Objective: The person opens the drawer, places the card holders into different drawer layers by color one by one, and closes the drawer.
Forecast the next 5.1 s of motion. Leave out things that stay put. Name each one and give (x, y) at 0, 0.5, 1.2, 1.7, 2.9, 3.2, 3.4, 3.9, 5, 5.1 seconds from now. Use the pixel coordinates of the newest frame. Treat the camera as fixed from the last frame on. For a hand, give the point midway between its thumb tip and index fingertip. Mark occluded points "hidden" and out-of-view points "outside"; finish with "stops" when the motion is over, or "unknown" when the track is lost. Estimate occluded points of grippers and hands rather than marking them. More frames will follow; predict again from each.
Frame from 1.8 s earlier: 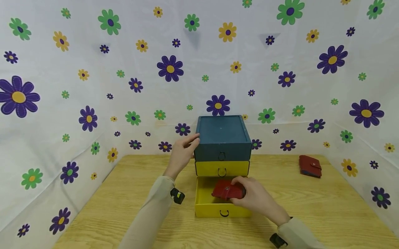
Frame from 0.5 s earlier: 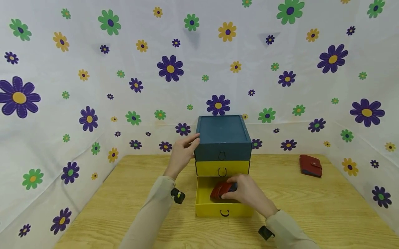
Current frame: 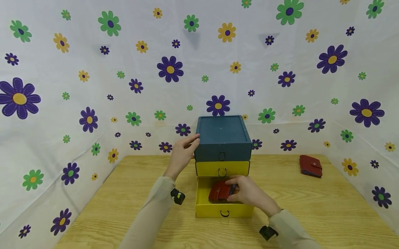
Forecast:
red card holder: (221, 192) (216, 193) (213, 193) (216, 193) stops
right hand: (219, 187) (217, 185) (215, 186) (218, 182) (244, 172) (250, 170) (253, 169) (259, 167) (279, 163) (281, 163)

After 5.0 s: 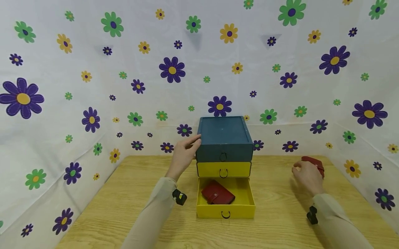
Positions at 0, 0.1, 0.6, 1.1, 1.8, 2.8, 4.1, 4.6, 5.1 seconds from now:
red card holder: (314, 165) (314, 165) (312, 166) (312, 165) (306, 165) (300, 168) (283, 164) (279, 165) (278, 166)
right hand: (280, 164) (282, 164) (291, 168) (294, 168) (294, 168) (292, 169) (272, 160) (270, 160) (269, 161)

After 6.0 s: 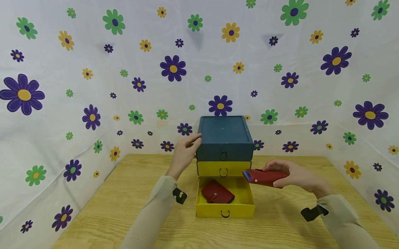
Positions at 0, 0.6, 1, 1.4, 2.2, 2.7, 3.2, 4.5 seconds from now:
red card holder: (265, 178) (254, 181) (241, 186) (233, 188) (227, 193) stops
right hand: (259, 173) (246, 176) (234, 182) (226, 185) (222, 189) (222, 186) (220, 184) (219, 187)

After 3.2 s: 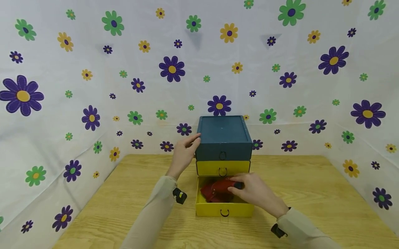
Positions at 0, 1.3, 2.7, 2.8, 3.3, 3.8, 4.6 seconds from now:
yellow drawer with black ring handle: (224, 203) (224, 203) (224, 203) (224, 204) (224, 203) (223, 199) (223, 193)
right hand: (220, 181) (220, 185) (220, 212) (220, 213) (217, 212) (215, 205) (215, 198)

